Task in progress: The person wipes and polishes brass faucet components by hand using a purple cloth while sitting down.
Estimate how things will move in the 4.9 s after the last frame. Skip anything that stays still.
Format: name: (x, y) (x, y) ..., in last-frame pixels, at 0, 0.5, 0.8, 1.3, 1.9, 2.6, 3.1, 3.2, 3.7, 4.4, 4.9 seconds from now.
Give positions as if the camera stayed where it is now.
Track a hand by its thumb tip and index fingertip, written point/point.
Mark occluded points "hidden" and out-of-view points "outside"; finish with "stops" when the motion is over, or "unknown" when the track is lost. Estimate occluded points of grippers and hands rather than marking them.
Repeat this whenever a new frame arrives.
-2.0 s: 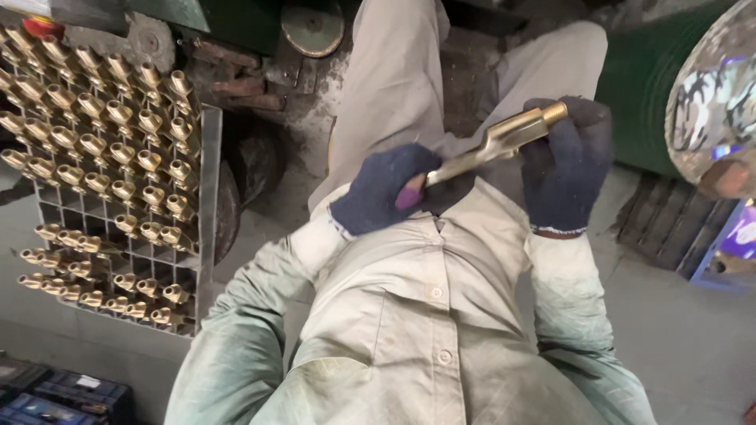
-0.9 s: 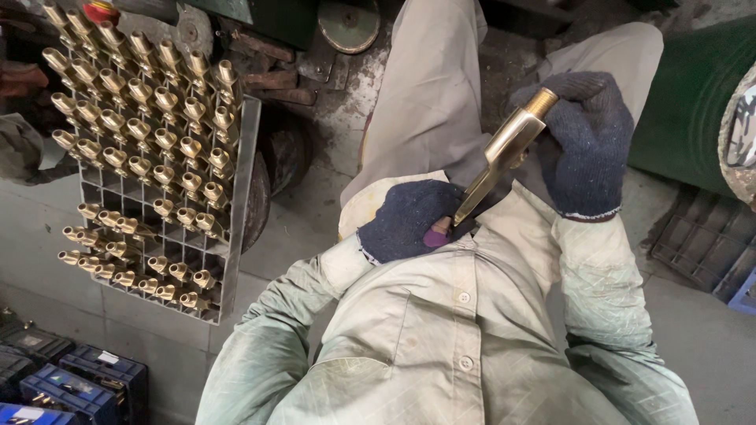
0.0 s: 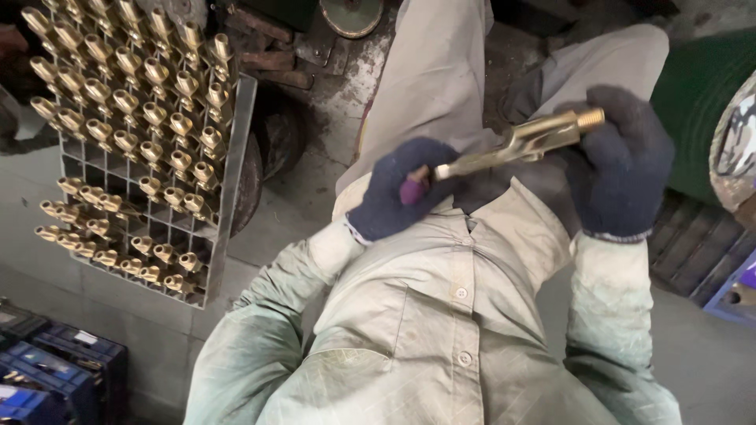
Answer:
brass faucet body: (520, 144) (527, 146) (533, 147) (534, 162) (536, 159) (546, 55) (551, 41) (551, 38) (536, 138) (545, 157) (538, 156)
purple and yellow cloth: (415, 187) (464, 118) (484, 117) (498, 131) (508, 132) (517, 35) (522, 22) (520, 22) (505, 120) (525, 109) (497, 142)
left hand: (456, 184)/(453, 161) (496, 97)/(494, 101) (519, 87)/(517, 98) (533, 95)/(543, 97) (538, 93)/(561, 89) (547, 36)/(545, 29) (560, 46)/(557, 2) (560, 30)/outside (525, 74)/(535, 71) (559, 97)/(567, 84) (518, 125)/(526, 123)
right hand: (554, 140)/(581, 126) (548, 219)/(571, 202) (531, 233)/(548, 207) (506, 241)/(514, 188) (499, 232)/(520, 176) (542, 90)/(533, 91) (549, 84)/(548, 52) (548, 75)/(550, 44) (512, 202)/(525, 154) (494, 220)/(514, 174) (495, 215)/(519, 176)

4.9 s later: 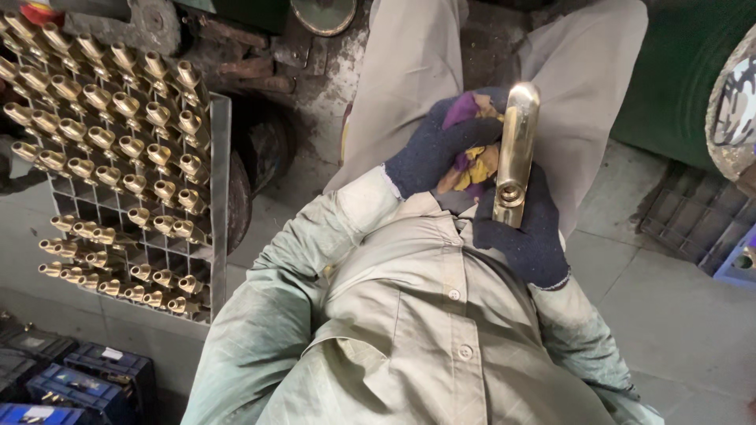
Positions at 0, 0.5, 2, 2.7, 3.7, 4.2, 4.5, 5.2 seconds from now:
brass faucet body: (516, 153) (512, 122) (528, 23) (545, 79) (517, 164) (532, 35) (536, 21) (535, 111)
purple and yellow cloth: (472, 144) (475, 130) (498, 31) (502, 84) (471, 159) (493, 49) (499, 22) (495, 115)
left hand: (491, 125)/(501, 122) (490, 93)/(501, 91) outside (515, 44)/(535, 67) (492, 147)/(511, 121) (515, 28)/(530, 20) outside/(536, 21) (514, 122)/(502, 102)
right hand: (478, 217)/(499, 175) (481, 179)/(490, 150) (508, 46)/(516, 59) (503, 132)/(505, 125) (465, 232)/(489, 193) (511, 52)/(513, 77) (528, 27)/(521, 46) (487, 167)/(532, 124)

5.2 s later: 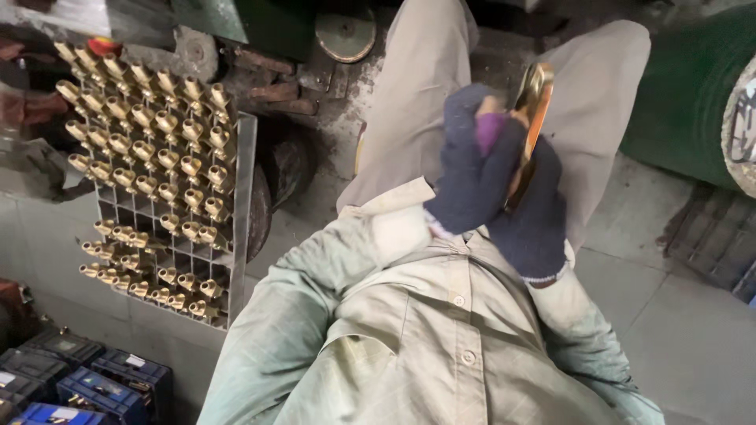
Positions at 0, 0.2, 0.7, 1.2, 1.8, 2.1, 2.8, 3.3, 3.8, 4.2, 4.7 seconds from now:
brass faucet body: (533, 124) (520, 87) (525, 79) (541, 123) (515, 126) (500, 168) (510, 185) (497, 150) (481, 158) (492, 168) (464, 134)
purple and yellow cloth: (494, 128) (514, 149) (508, 128) (450, 144) (491, 156) (472, 175) (465, 199) (443, 191) (432, 199) (432, 186) (445, 144)
left hand: (512, 135)/(500, 116) (527, 143)/(514, 112) (524, 134)/(515, 107) (458, 135)/(464, 123) (524, 178)/(511, 107) (492, 210)/(497, 132) (488, 234)/(484, 222) (474, 234)/(492, 196) (445, 229)/(467, 203) (446, 192)/(458, 197) (449, 109)/(476, 107)
right hand: (489, 178)/(529, 136) (483, 166)/(531, 123) (492, 163)/(541, 123) (503, 180)/(540, 125) (488, 172)/(571, 128) (558, 166)/(570, 125) (532, 108)/(521, 92) (636, 114)/(566, 94) (526, 130)/(525, 102) (526, 112)/(504, 104) (471, 181)/(477, 168)

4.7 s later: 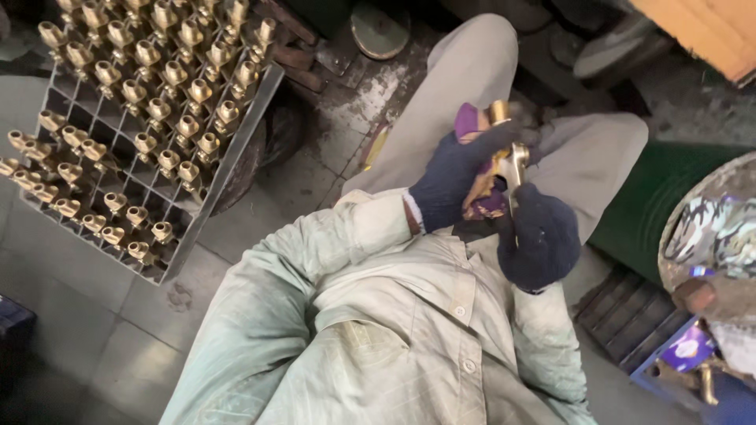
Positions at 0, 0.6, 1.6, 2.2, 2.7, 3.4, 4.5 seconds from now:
brass faucet body: (510, 159) (519, 142) (519, 154) (535, 193) (539, 214) (548, 235) (543, 183)
purple and yellow cloth: (481, 163) (484, 126) (485, 132) (447, 138) (485, 187) (478, 195) (517, 135)
left hand: (501, 133)/(519, 140) (518, 115)/(513, 113) (486, 89)/(513, 89) (461, 107)/(472, 114) (486, 190)/(510, 175) (494, 198)/(502, 191) (544, 141)/(519, 98)
right hand: (506, 204)/(523, 193) (501, 171)/(534, 148) (495, 204)/(492, 196) (509, 237)/(508, 228) (544, 240)/(562, 213) (548, 231)/(603, 246) (532, 186)/(558, 196)

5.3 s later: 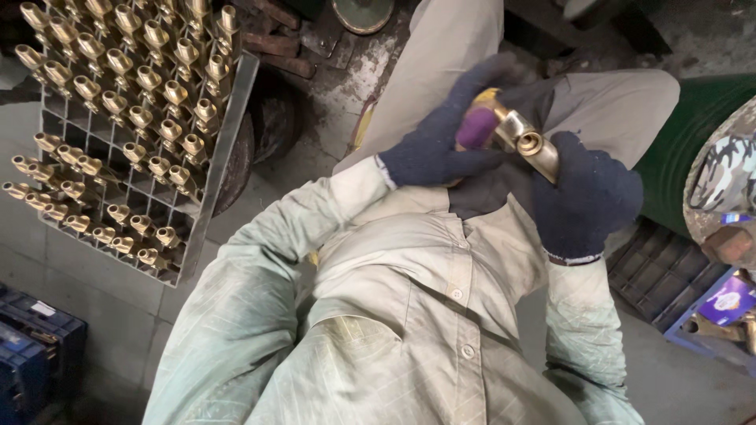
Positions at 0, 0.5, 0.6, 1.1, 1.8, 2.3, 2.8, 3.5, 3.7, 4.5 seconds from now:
brass faucet body: (528, 143) (514, 133) (506, 135) (523, 158) (520, 159) (530, 159) (542, 180) (546, 137) (561, 94) (577, 56)
purple and yellow cloth: (478, 124) (442, 144) (455, 141) (498, 125) (489, 124) (489, 140) (475, 144) (473, 129) (494, 100) (519, 70)
left hand: (497, 149)/(493, 68) (444, 106)/(461, 111) (462, 107)/(478, 112) (525, 85)/(543, 97) (504, 92)/(530, 94) (495, 140)/(516, 92) (481, 156)/(509, 131) (497, 104)/(498, 112) (519, 64)/(517, 79) (539, 32)/(545, 31)
right hand: (543, 154)/(554, 153) (526, 148)/(542, 133) (513, 154)/(530, 130) (482, 239)/(526, 160) (481, 227)/(534, 163) (495, 216)/(535, 164) (531, 214)/(565, 178) (565, 146)/(579, 139) (572, 114)/(593, 99) (593, 79)/(605, 57)

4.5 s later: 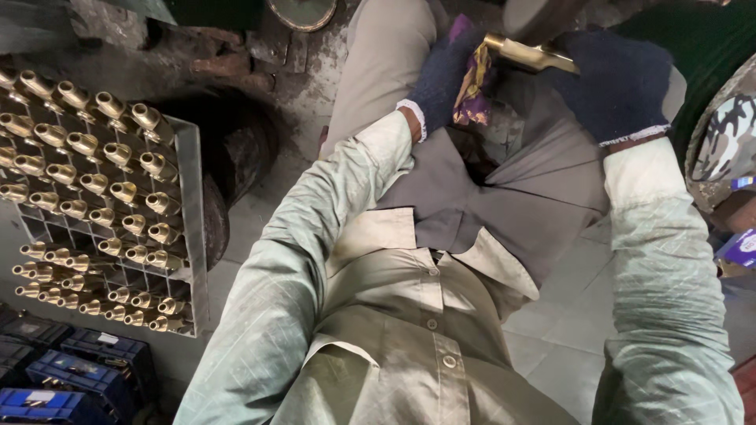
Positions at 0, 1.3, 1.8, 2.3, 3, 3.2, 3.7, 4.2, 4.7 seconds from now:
brass faucet body: (532, 54) (487, 226) (484, 232) (490, 218) (486, 203) (482, 197) (491, 186) (482, 213) (477, 220)
purple and yellow cloth: (471, 77) (437, 213) (439, 186) (448, 183) (480, 146) (484, 125) (408, 105) (438, 183) (433, 190)
left hand: (484, 33)/(494, 26) (444, 180)/(465, 182) (454, 198)/(474, 186) (476, 209)/(478, 163) (494, 144)/(452, 87) (487, 127)/(459, 73) (422, 106)/(390, 62) (450, 171)/(474, 148) (448, 184)/(475, 161)
right hand: (553, 79)/(564, 53) (482, 255)/(511, 239) (475, 274)/(472, 242) (472, 265)/(495, 223) (465, 231)/(496, 193) (465, 226)/(492, 192) (476, 238)/(500, 199) (471, 264)/(494, 219) (473, 276)/(473, 233)

